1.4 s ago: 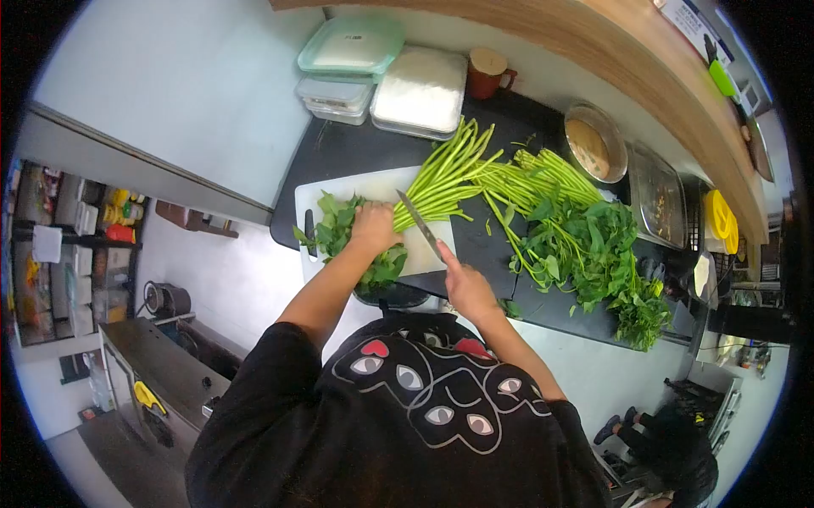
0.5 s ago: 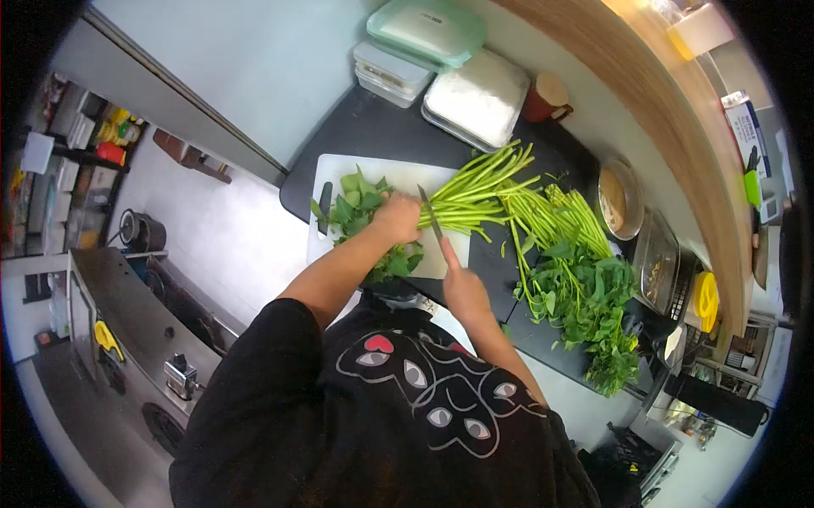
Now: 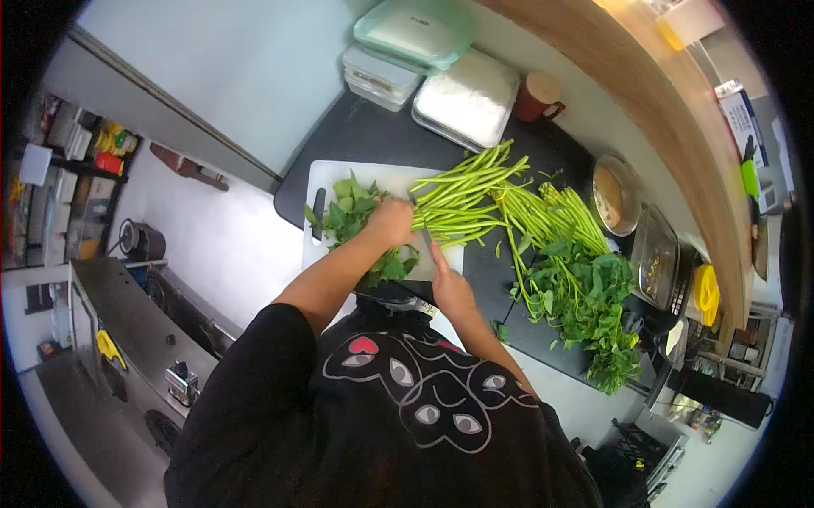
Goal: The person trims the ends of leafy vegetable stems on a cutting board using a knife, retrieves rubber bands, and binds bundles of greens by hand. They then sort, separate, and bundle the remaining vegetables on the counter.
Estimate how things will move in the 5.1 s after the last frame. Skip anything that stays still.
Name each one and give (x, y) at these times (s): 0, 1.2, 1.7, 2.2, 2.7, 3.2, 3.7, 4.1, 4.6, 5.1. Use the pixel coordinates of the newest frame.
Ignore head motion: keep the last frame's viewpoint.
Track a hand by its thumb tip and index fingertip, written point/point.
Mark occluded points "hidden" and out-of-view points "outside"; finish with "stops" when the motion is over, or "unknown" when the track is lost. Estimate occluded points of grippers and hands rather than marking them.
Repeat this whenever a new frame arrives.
bunch of leafy greens: (374, 229) (419, 266) (434, 297) (446, 312) (480, 308) (594, 329) (623, 330) (628, 337) stops
bunch of bare green stems: (466, 197) (466, 197) (466, 197) (466, 197) (466, 197) (466, 197) (449, 171) (462, 182) (455, 178) (446, 179)
left hand: (408, 233)/(404, 214) (444, 246)/(440, 217) (457, 320)/(470, 256) (462, 353)/(482, 267) (509, 319)/(517, 286) (485, 232)/(498, 167) (450, 183)/(460, 142) (480, 260)/(504, 216) (464, 212)/(475, 172) (456, 190)/(456, 146)
right hand: (438, 272)/(437, 242) (421, 277)/(456, 181) (408, 298)/(422, 256) (427, 292)/(448, 270) (469, 295)/(485, 278) (590, 332)/(604, 325) (620, 328)/(631, 319) (626, 332)/(637, 325) (625, 335)/(639, 327) (621, 340)/(635, 332)

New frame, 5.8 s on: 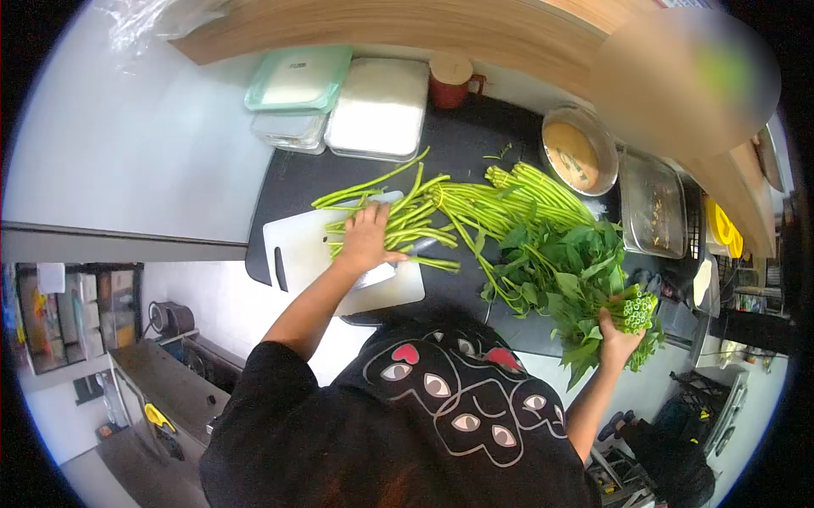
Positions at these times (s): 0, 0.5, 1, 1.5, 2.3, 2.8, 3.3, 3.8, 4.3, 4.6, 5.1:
bunch of leafy greens: (608, 315) (608, 310) (615, 313) (567, 300) (481, 282) (485, 284) (478, 285) (467, 301) (474, 301) (484, 292) (473, 296)
bunch of bare green stems: (394, 224) (378, 236) stops
green rubber band: hidden hidden hidden (381, 149) (429, 246) (413, 220) (429, 239) (448, 263) (447, 279) (446, 289) (459, 293)
left hand: (397, 245)/(387, 208) (380, 189)/(379, 186) (377, 178)/(376, 174) (370, 141)/(375, 144) (384, 209)/(392, 210) (353, 185)/(361, 186) (350, 217)/(350, 217) (434, 266)/(432, 265) (454, 261)/(453, 255) (423, 293)/(445, 228) (456, 351)/(510, 260)
right hand: (604, 311)/(619, 299) (605, 308)/(621, 296) (604, 315)/(618, 308) (556, 307)/(579, 282) (463, 282)/(482, 258) (473, 288)/(500, 256) (463, 290)/(492, 259) (444, 304)/(457, 266) (454, 300)/(468, 269) (462, 296)/(483, 257) (457, 303)/(482, 275)

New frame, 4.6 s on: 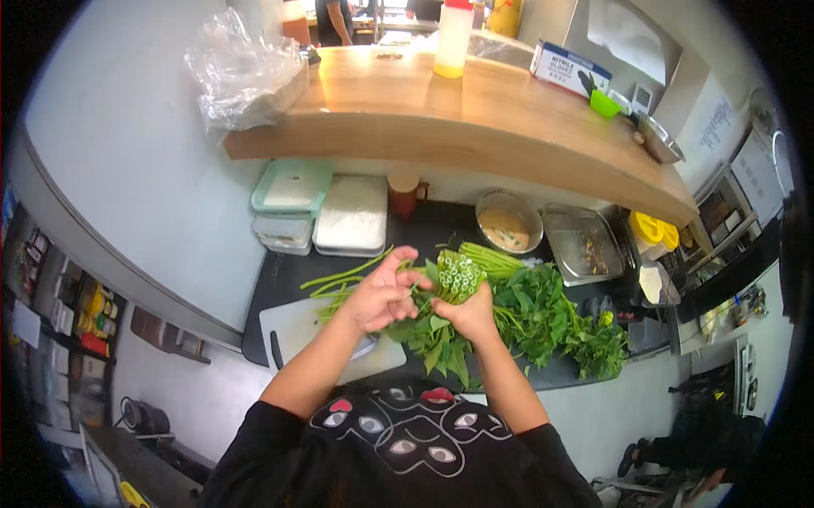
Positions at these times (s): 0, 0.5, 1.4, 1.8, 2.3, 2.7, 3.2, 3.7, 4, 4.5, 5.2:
bunch of leafy greens: (448, 297) (443, 315) (463, 296) (456, 298) (449, 314) (448, 317) (445, 320) (454, 302) (459, 295) (478, 288) (509, 334)
green rubber band: (422, 290) (431, 283) (448, 270) (447, 288) (437, 293) (436, 300) (437, 284) (438, 270) (442, 251) hidden hidden
left hand: (409, 291)/(415, 254) (438, 329)/(451, 243) (405, 280)/(428, 255) (446, 299)/(445, 266) (443, 288)/(442, 286) (443, 296)/(435, 299) (444, 291)/(437, 300) (428, 253)/(432, 262) (415, 226)/(420, 225) (457, 300)/(421, 221) (394, 296)/(396, 292)
right hand: (434, 301)/(442, 277) (432, 323)/(445, 298) (456, 289)/(465, 276) (450, 298)/(468, 279) (452, 310)/(451, 299) (449, 313)/(446, 305) (440, 313)/(439, 306) (445, 300)/(455, 282) (448, 291)/(454, 280) (472, 277)/(473, 273) (506, 330)/(513, 321)

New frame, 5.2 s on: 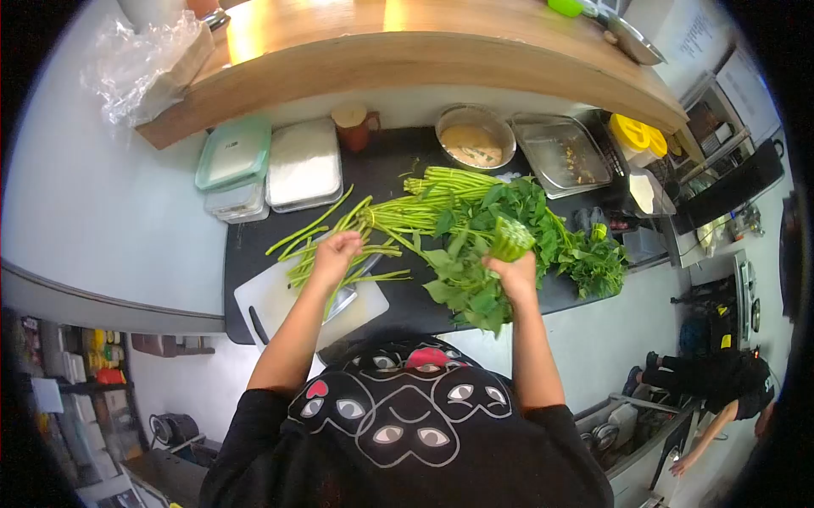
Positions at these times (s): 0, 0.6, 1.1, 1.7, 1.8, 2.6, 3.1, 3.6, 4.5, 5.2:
bunch of leafy greens: (491, 264) (463, 294) (631, 295) (649, 282) (650, 276) (646, 261) (624, 280) (540, 307) (307, 334) (67, 417)
green rubber band: hidden hidden hidden hidden hidden hidden (361, 240) (294, 375) hidden hidden
left hand: (356, 241)/(359, 237) (434, 296)/(444, 277) (469, 144)/(468, 142) (504, 135)/(495, 131) (505, 135)/(496, 131) (492, 122)/(486, 122) (356, 235)/(351, 238) (291, 377)/(288, 377) (235, 444)/(236, 449) unknown
right hand: (486, 260)/(493, 248) (445, 293)/(455, 277) (635, 289)/(643, 285) (653, 280)/(660, 276) (653, 273)/(661, 268) (650, 258)/(657, 253) (629, 274)/(634, 265) (543, 300)/(552, 276) (303, 337)/(297, 292) (68, 423)/(65, 412)

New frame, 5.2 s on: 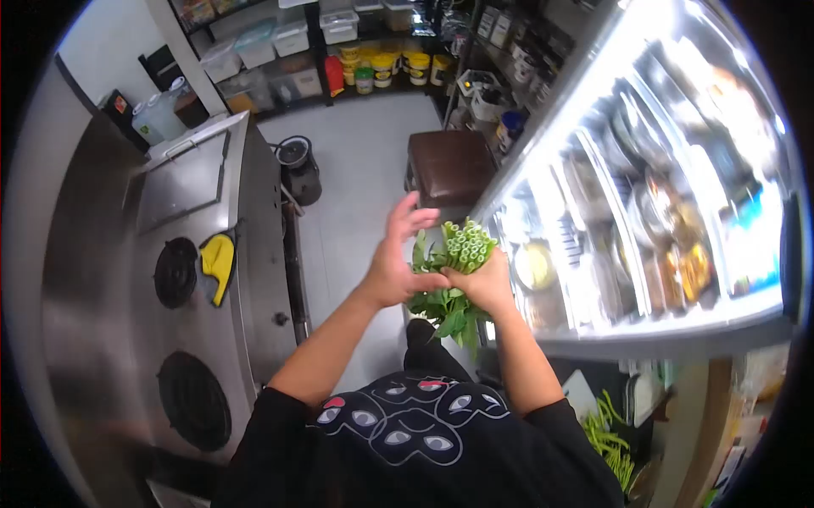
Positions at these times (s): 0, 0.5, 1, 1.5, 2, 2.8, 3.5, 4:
bunch of leafy greens: (458, 269) (381, 77) (380, 6) outside outside outside outside outside
left hand: (446, 291)/(412, 197) (390, 64)/(371, 38) outside outside outside outside outside outside
right hand: (447, 272)/(457, 251) (372, 90)/(376, 82) (374, 11)/(383, 3) outside outside outside outside outside

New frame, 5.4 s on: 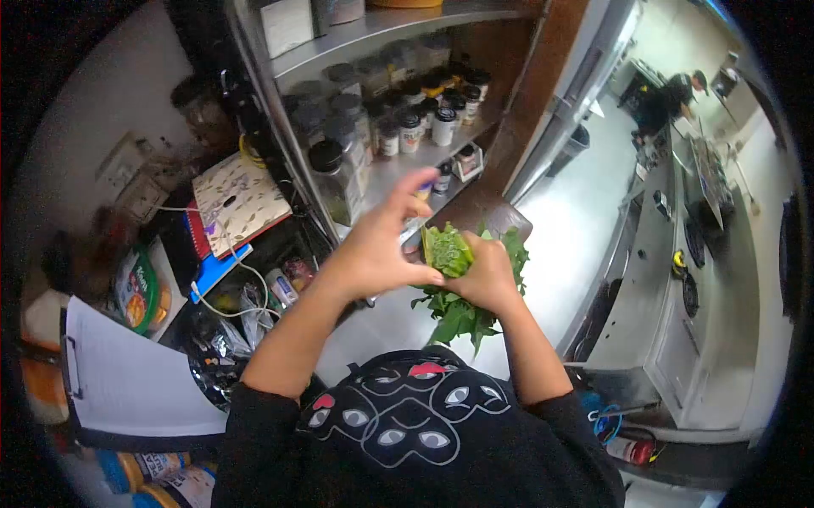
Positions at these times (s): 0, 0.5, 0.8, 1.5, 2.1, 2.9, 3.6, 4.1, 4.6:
bunch of leafy greens: (460, 269) (526, 280) (568, 289) (630, 305) (619, 310) (606, 306) (623, 299) (615, 300) (602, 301)
yellow rubber band: (426, 241) (531, 273) (577, 279) (649, 297) (617, 291) (640, 305) (626, 292) (612, 277) (593, 280)
left hand: (438, 281)/(433, 173) (514, 291)/(542, 226) (562, 292)/(587, 236) (641, 281)/(651, 277) (623, 294)/(621, 281) (626, 308)/(622, 305) (629, 278)/(620, 264) (620, 276)/(606, 257) (603, 272)/(594, 260)
right hand: (448, 276)/(458, 249) (505, 286)/(523, 267) (552, 293)/(560, 274) (632, 297)/(634, 293) (610, 300)/(616, 296) (606, 294)/(611, 291) (622, 284)/(632, 287) (605, 285)/(616, 280) (589, 291)/(601, 279)

